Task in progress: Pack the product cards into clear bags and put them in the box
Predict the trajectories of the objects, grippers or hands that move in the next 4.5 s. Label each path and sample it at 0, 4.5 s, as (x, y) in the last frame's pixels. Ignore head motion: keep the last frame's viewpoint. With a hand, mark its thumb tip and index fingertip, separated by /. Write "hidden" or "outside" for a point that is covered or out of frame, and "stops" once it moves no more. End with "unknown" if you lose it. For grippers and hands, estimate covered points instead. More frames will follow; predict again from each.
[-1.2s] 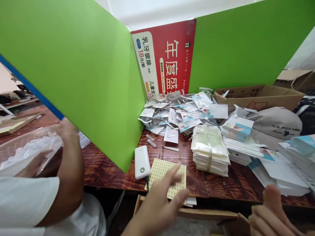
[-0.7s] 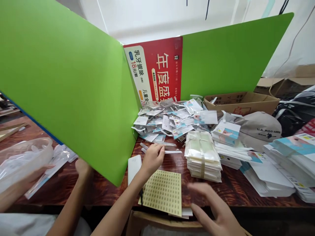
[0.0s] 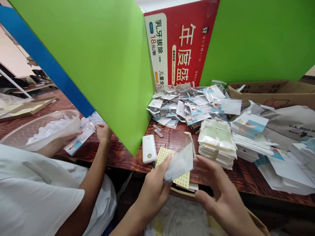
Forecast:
product card in clear bag: (180, 163) (188, 235)
left hand: (170, 177)/(174, 157) outside/(158, 179)
right hand: (192, 183)/(192, 157) (193, 206)/(186, 186)

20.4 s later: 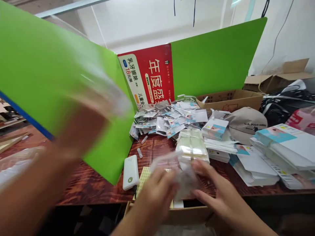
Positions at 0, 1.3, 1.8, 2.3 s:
product card in clear bag: (176, 174) hidden hidden (183, 231)

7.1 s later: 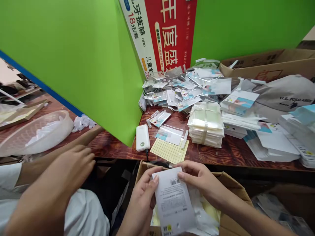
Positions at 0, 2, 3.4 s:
product card in clear bag: (159, 119) (166, 117) (167, 205)
left hand: (159, 174)/(161, 168) (162, 125)/(165, 118) (164, 179)/(170, 184)
right hand: (177, 172)/(171, 169) (208, 158)/(201, 143) (164, 168)/(168, 174)

